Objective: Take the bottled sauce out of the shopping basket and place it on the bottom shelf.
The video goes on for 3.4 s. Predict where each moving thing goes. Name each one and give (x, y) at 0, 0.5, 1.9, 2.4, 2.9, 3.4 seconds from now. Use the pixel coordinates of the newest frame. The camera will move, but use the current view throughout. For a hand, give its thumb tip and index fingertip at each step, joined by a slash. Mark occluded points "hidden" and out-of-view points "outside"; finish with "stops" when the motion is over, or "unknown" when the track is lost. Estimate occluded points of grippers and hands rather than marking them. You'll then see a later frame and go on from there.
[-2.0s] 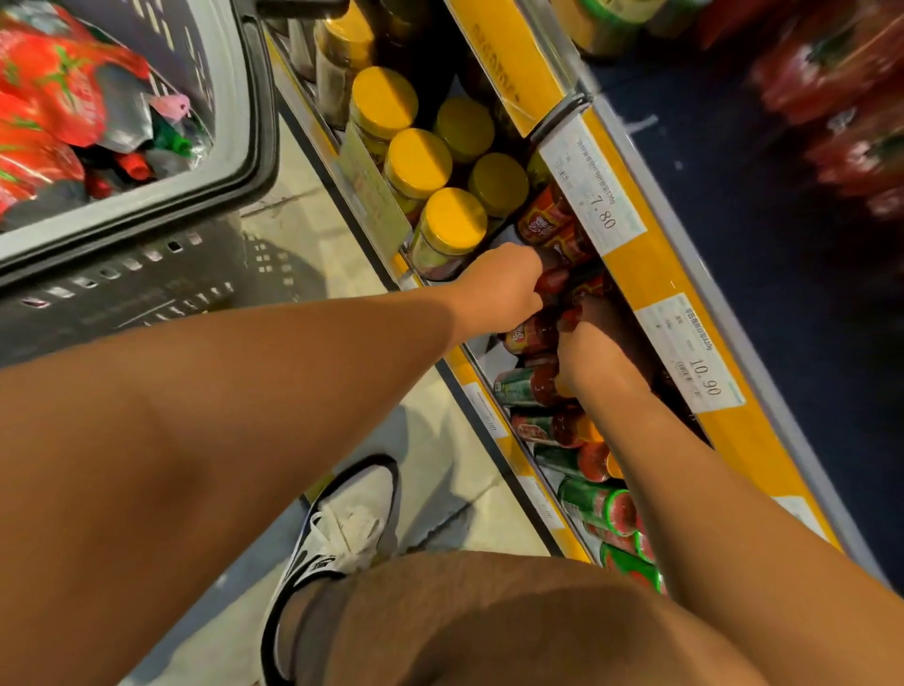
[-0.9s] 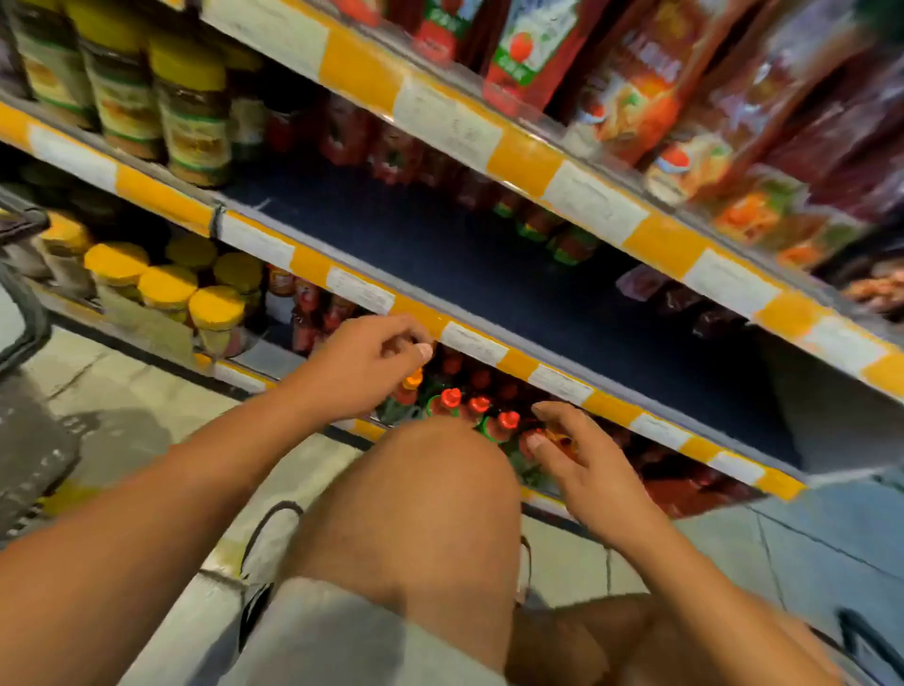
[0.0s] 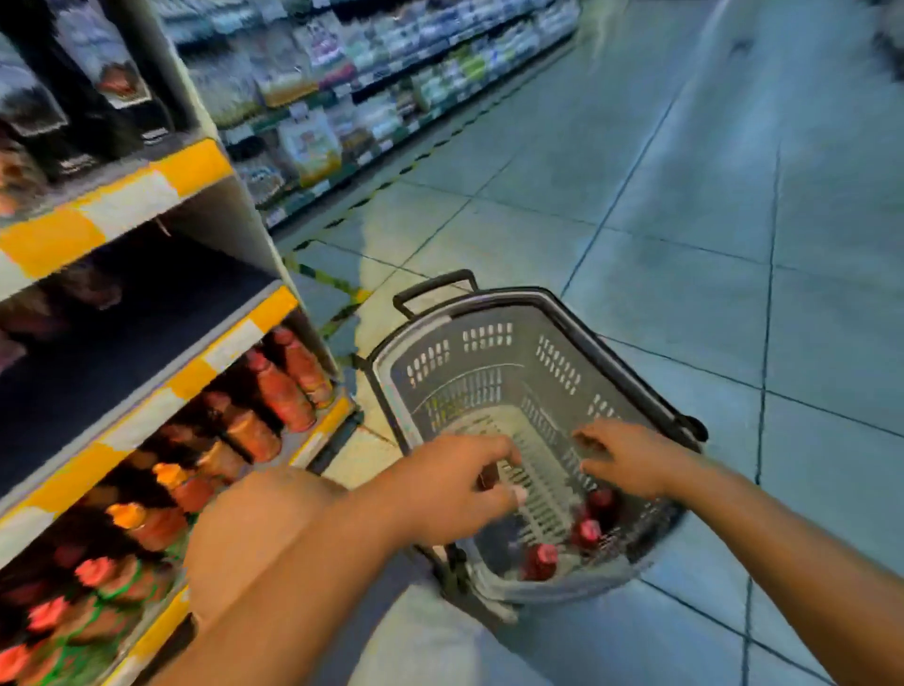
small red sauce bottle: (541, 562) (558, 540) hidden (448, 398) outside hidden
small red sauce bottle: (585, 535) hidden (571, 499) (494, 407) outside hidden
left hand: (524, 490)/(523, 467) (554, 537)/(554, 539) (542, 549)/(549, 533) (459, 392)/(446, 385) outside unknown
right hand: (580, 469)/(573, 448) (596, 534)/(590, 522) (594, 528)/(576, 521) (507, 422)/(517, 410) (17, 377)/(28, 363) outside

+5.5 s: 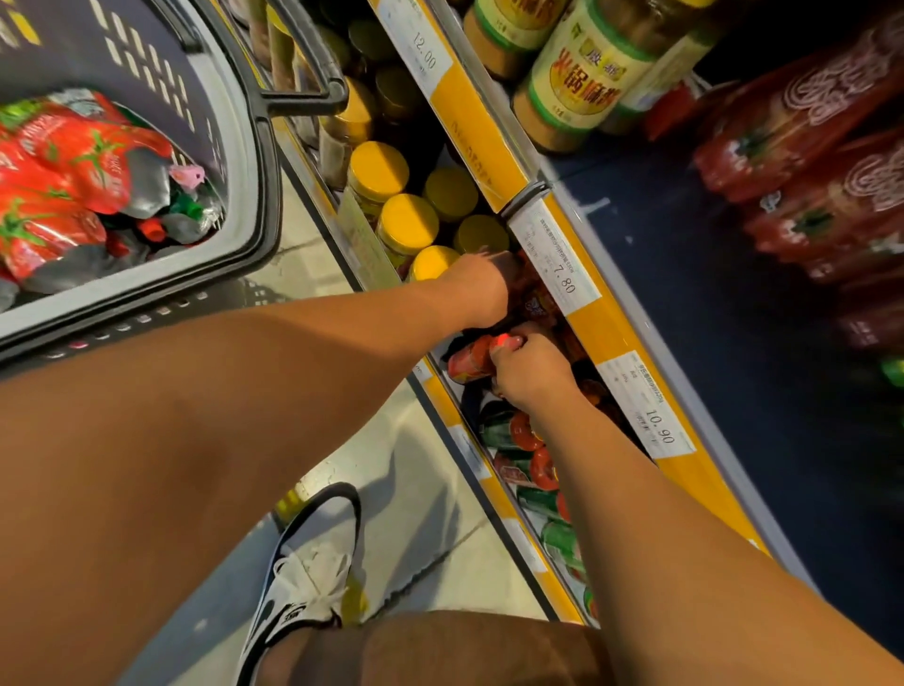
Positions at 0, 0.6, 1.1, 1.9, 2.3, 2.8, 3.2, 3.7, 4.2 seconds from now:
small red sauce bottle: (520, 286) (495, 301) stops
left hand: (499, 300)/(496, 294) (478, 381)/(472, 365) outside unknown
right hand: (508, 339)/(512, 346) (492, 462)/(512, 424) outside outside outside outside outside outside unknown

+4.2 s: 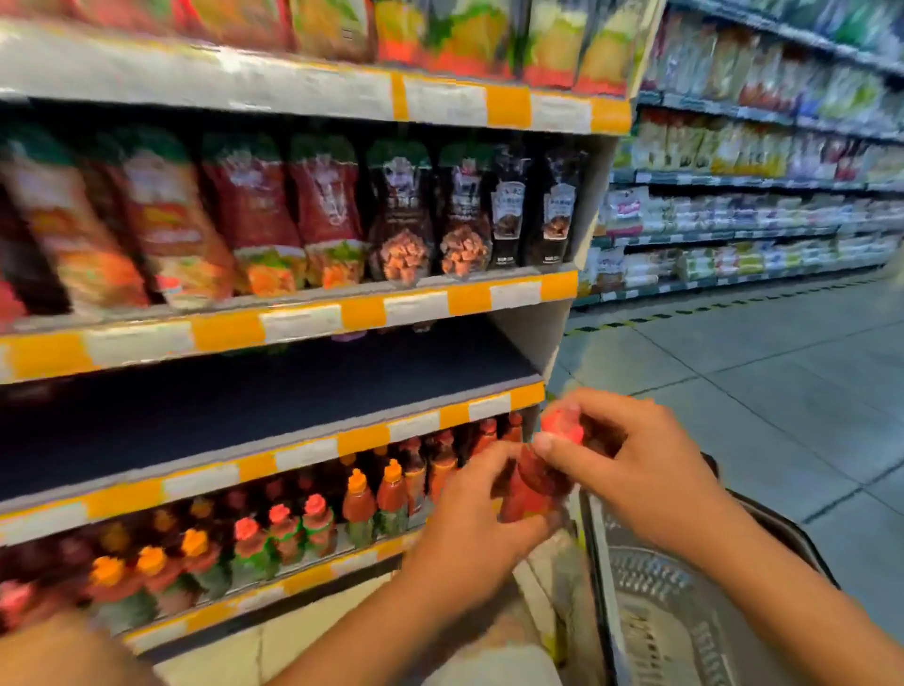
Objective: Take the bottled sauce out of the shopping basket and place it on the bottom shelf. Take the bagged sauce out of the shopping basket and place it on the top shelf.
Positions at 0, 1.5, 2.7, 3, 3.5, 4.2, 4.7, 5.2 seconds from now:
small red sauce bottle: (538, 472) outside (71, 609) (78, 607) (66, 615) stops
left hand: (562, 512)/(547, 454) outside (92, 622)/(44, 619) (96, 628)/(48, 617) outside unknown
right hand: (537, 441)/(552, 447) (56, 547)/(16, 488) (49, 551)/(6, 490) (51, 552)/(8, 491) outside/(31, 495) outside outside outside

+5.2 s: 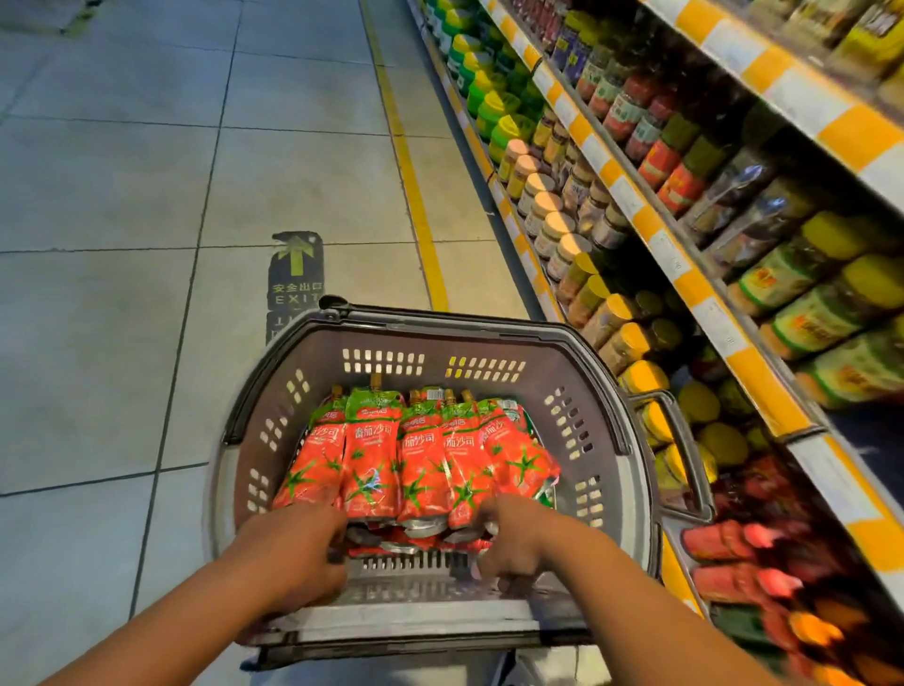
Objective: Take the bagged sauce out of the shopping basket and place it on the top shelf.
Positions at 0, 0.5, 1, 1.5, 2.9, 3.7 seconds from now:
red ketchup pouch with green top: (371, 455) (370, 462) (374, 466) (385, 467) outside outside
red ketchup pouch with green top: (516, 453) (505, 448) (512, 464) (538, 481) outside outside
left hand: (353, 565)/(335, 541) (376, 422)/(351, 390) (388, 438)/(357, 393) (399, 477)/(373, 428) outside outside
right hand: (484, 577)/(479, 531) (498, 470)/(516, 432) (503, 478)/(524, 467) (535, 498)/(560, 478) outside outside

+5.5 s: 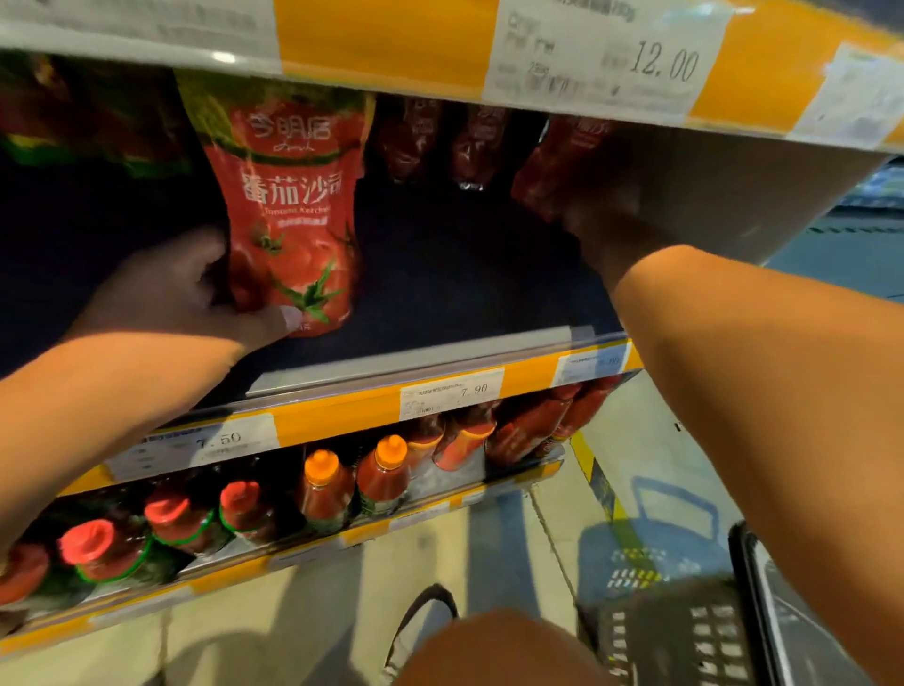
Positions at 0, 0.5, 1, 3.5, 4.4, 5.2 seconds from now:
red ketchup pouch with green top: hidden hidden (555, 160) (544, 185) hidden hidden

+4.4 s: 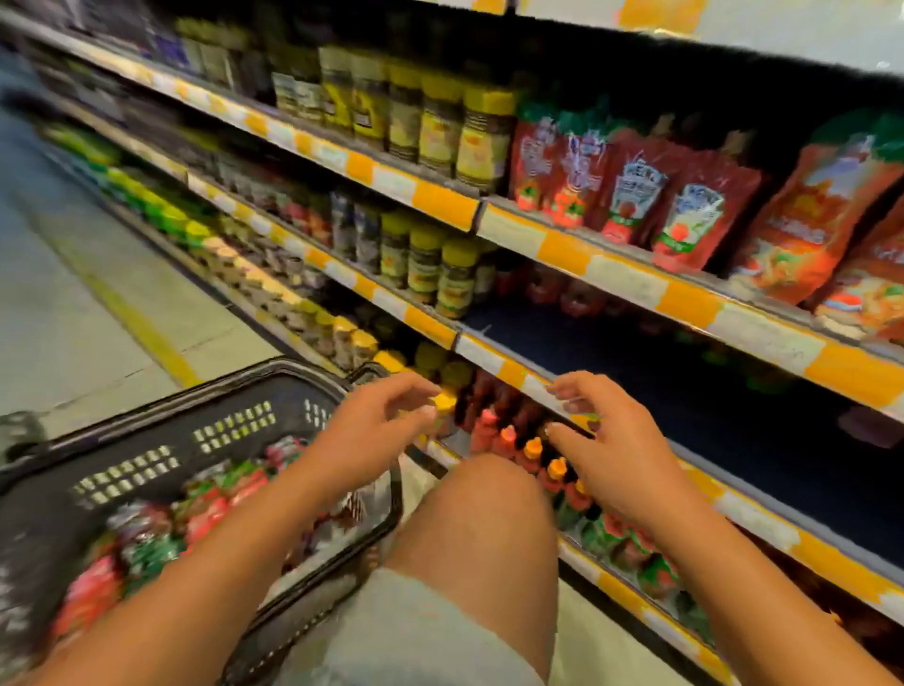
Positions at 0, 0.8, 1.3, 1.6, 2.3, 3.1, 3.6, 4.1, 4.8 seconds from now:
red ketchup pouch with green top: hidden (199, 540) (202, 534) (222, 533) (228, 536) (230, 536) (255, 495) (333, 440) (612, 448)
red ketchup pouch with green top: hidden (227, 509) (245, 508) (258, 511) (260, 525) (279, 525) (327, 448) (441, 422) (824, 529)
left hand: (432, 411)/(442, 400) (149, 564)/(139, 564) (217, 547)/(194, 549) (231, 555)/(205, 547) (246, 564)/(218, 562) (240, 539)/(227, 551) (253, 483)/(261, 500) (335, 430)/(344, 444) (619, 436)/(612, 445)
right hand: (552, 431)/(543, 393) (267, 509)/(275, 481) (261, 539)/(272, 505) (250, 544)/(287, 506) (258, 556)/(272, 543) (271, 520)/(264, 519) (312, 437)/(320, 435) (435, 401)/(437, 406) (805, 493)/(789, 497)

